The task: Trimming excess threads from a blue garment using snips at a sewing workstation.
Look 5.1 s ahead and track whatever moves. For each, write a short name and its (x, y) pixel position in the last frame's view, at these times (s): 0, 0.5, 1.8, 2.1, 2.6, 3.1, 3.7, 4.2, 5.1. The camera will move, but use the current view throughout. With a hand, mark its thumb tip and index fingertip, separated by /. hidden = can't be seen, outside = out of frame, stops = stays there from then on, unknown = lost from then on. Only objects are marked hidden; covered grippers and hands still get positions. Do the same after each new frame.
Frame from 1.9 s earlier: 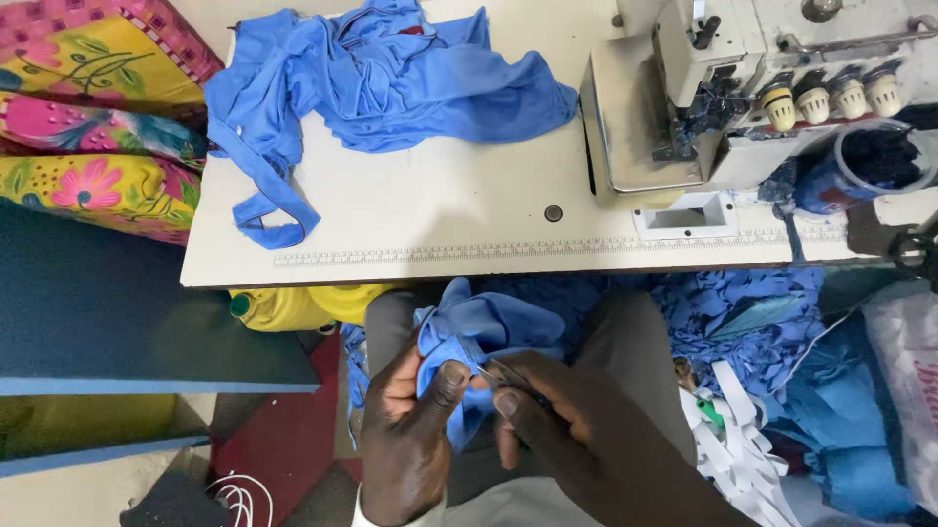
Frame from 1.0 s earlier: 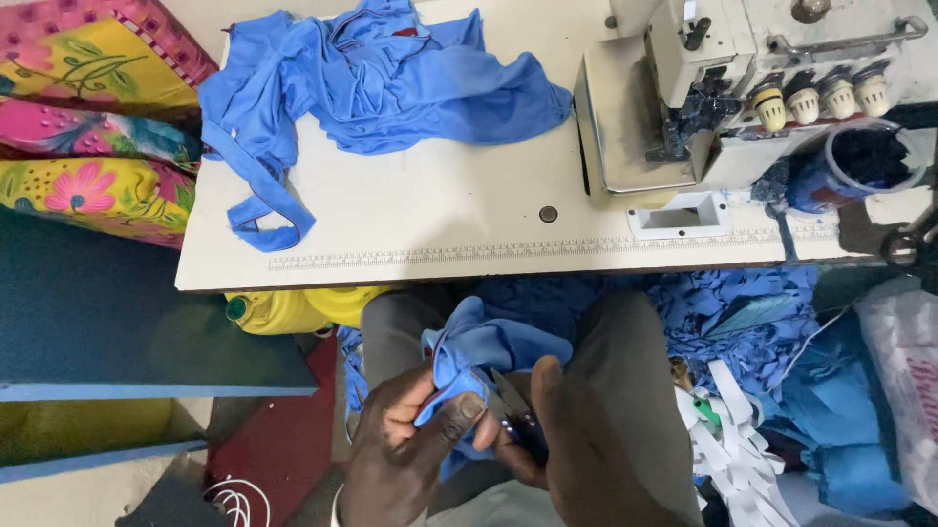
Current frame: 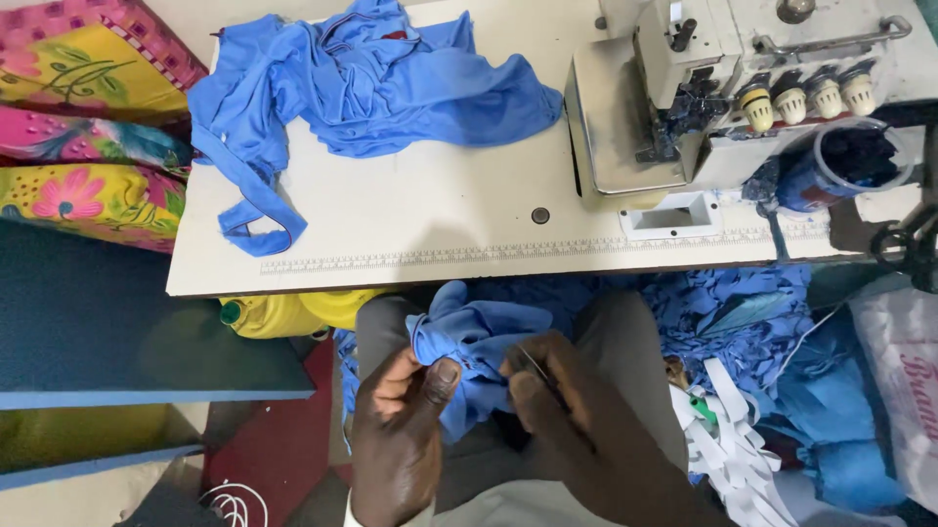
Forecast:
blue garment: (473, 346) (476, 345) (484, 355) (475, 347) (477, 349) (489, 348) (478, 353) (503, 371) (497, 369)
black thread snips: (545, 382) (515, 385) (508, 378) (509, 385) (511, 382) (520, 415) (521, 383) hidden hidden
left hand: (453, 365)/(459, 341) (465, 368)/(478, 358) (469, 377)/(479, 369) (465, 369)/(478, 373) (475, 377)/(485, 384) (468, 397)/(486, 399) (465, 380)/(480, 390) (484, 388)/(467, 371) (459, 391)/(457, 385)
right hand: (521, 374)/(500, 379) (500, 400)/(497, 423) (488, 396)/(518, 423) (504, 407)/(477, 405) (501, 394)/(482, 413) (464, 413)/(461, 417) (468, 407)/(493, 392) (484, 446)/(484, 422) (512, 441)/(512, 427)

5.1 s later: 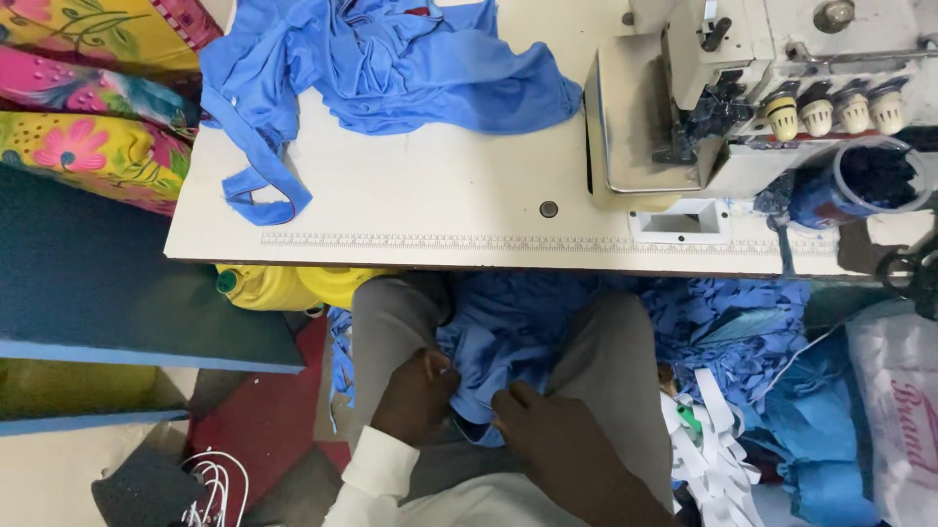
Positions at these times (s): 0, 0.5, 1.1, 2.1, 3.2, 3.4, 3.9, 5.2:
blue garment: (491, 359) (486, 344) (487, 352) (478, 332) (488, 327) (488, 327) (493, 328) (490, 341)
black thread snips: hidden (526, 405) (546, 393) (543, 388) hidden hidden hidden (530, 368)
left hand: (451, 377)/(449, 371) (431, 319)/(423, 296) (483, 360)/(505, 342) (473, 341)/(471, 327) (509, 358)/(490, 349) (510, 355)/(489, 351) (511, 373)/(506, 362) (485, 347)/(491, 335)
right hand: (500, 430)/(502, 417) (505, 410)/(512, 411) (507, 396)/(533, 405) (513, 388)/(517, 377) (506, 363)/(539, 403) (511, 356)/(544, 403) (511, 358)/(557, 403) (548, 353)/(526, 409)

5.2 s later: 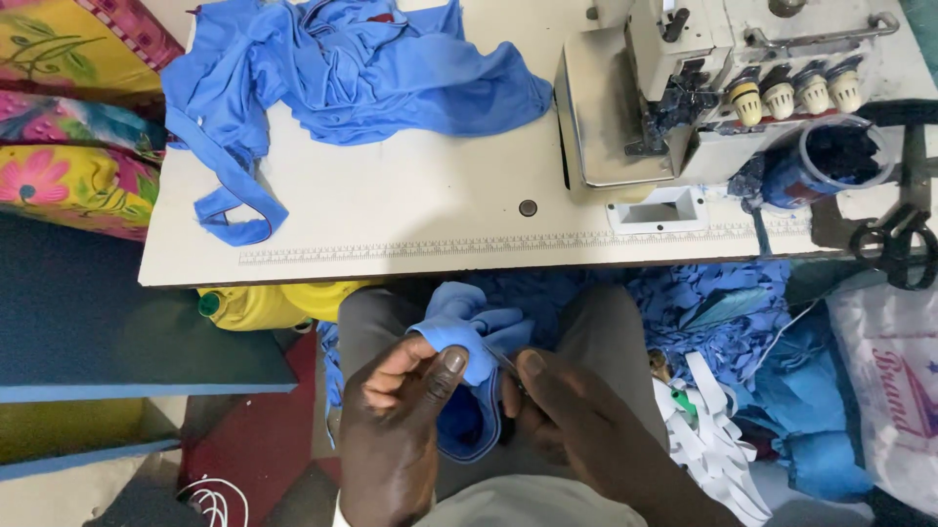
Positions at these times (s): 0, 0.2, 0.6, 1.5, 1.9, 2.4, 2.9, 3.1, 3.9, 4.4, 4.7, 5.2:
black thread snips: (511, 372) (511, 374) (515, 381) hidden hidden (508, 384) (506, 382) (507, 381) (513, 388) (516, 393) (513, 393) (524, 408)
left hand: (464, 356)/(470, 342) (475, 361)/(472, 351) (471, 359)/(470, 343) (477, 365)/(474, 344) (492, 376)/(492, 364) (455, 357)/(465, 355) (464, 358)/(470, 346) (471, 359)/(475, 347) (473, 372)/(477, 328) (450, 351)/(453, 359) (455, 354)/(455, 350) (474, 369)/(467, 363)
right hand: (528, 356)/(510, 413) (523, 352)/(512, 415) (523, 355)/(514, 417) (514, 359)/(515, 416) (501, 355)/(529, 411) (521, 360)/(514, 424) (519, 357)/(500, 418) (515, 351)/(501, 410) (509, 346)/(529, 408) (532, 366)/(505, 428) (522, 360)/(498, 419) (503, 358)/(509, 417)

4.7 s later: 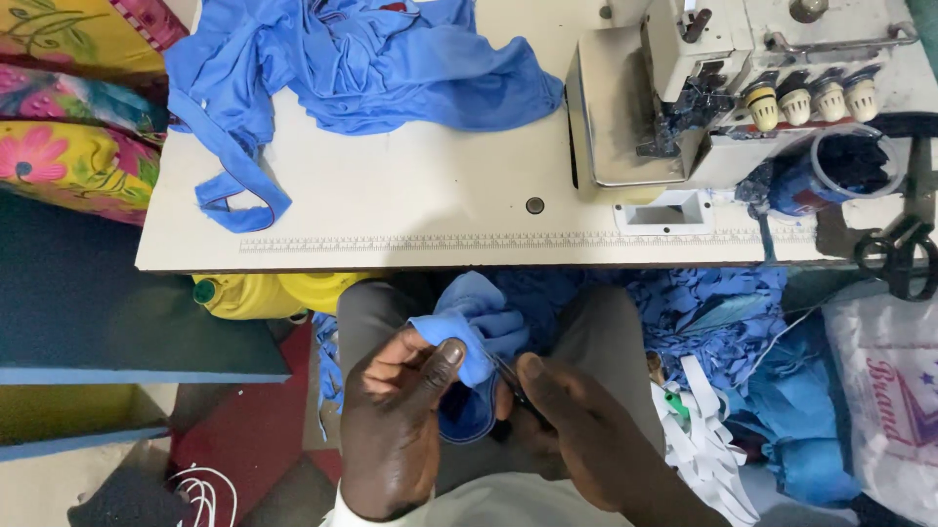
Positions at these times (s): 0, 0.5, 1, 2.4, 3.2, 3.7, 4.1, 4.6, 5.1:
blue garment: (472, 340) (476, 345) (480, 344) (483, 343) (467, 339) (479, 344) (481, 363) (469, 342) (471, 345)
black thread snips: (517, 389) (529, 405) (529, 414) hidden (507, 379) stops
left hand: (460, 348)/(460, 344) (480, 364)/(473, 358) (488, 379)/(486, 361) (482, 364)/(485, 369) (473, 361)/(474, 352) (487, 374)/(486, 359) (467, 354)/(470, 356) (463, 347)/(476, 357) (472, 354)/(472, 363)
right hand: (528, 357)/(502, 416) (509, 354)/(513, 414) (498, 364)/(527, 433) (503, 351)/(528, 412) (520, 361)/(484, 402) (508, 352)/(515, 409) (495, 371)/(506, 418) (527, 365)/(493, 408) (516, 358)/(490, 405)

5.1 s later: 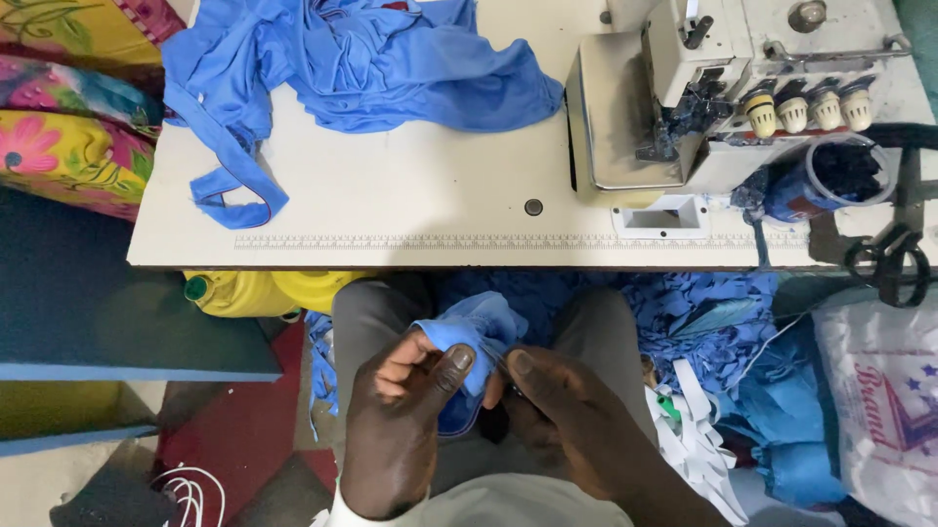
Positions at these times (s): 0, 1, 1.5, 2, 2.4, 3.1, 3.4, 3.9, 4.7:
black thread snips: (510, 379) (522, 393) (527, 400) hidden hidden (508, 377) (533, 407) stops
left hand: (473, 352)/(473, 361) (489, 364)/(494, 344) (478, 359)/(483, 347) (495, 374)/(499, 368) (459, 344)/(466, 351) (475, 353)/(481, 362) (482, 358)/(484, 357) (477, 362)/(482, 350) (483, 360)/(483, 369)
right hand: (516, 356)/(490, 403) (498, 357)/(521, 416) (518, 363)/(514, 417) (507, 356)/(531, 409) (510, 371)/(505, 424) (522, 360)/(487, 406) (514, 354)/(509, 412) (495, 355)/(510, 413) (512, 359)/(512, 416)

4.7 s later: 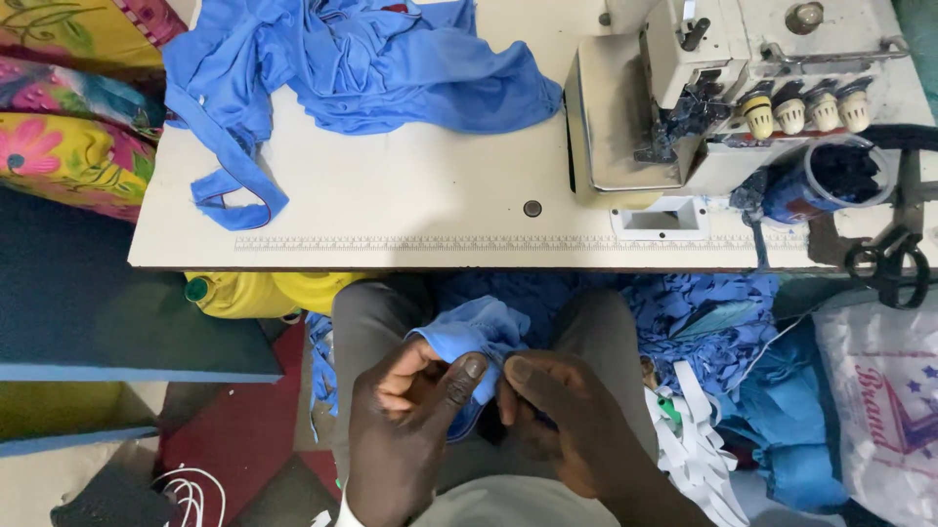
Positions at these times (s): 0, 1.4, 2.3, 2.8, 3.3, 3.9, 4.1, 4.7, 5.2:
blue garment: (475, 343) (468, 341) (459, 340) (467, 342) (464, 342) (457, 342) stops
black thread snips: (533, 411) hidden (502, 373) (512, 388) (522, 403) (516, 395) (511, 388) (497, 370) (502, 367)
left hand: (481, 362)/(481, 371) (453, 347)/(452, 341) (463, 352)/(461, 353) (480, 367)/(481, 361) (478, 380)/(479, 374) (448, 352)/(444, 375) (445, 340)/(454, 360) (455, 350)/(464, 358) (466, 352)/(478, 372)
right hand: (509, 361)/(510, 418) (515, 371)/(488, 422) (513, 353)/(480, 404) (502, 354)/(509, 413) (502, 361)/(504, 423) (497, 348)/(499, 402) (519, 362)/(486, 400) stops

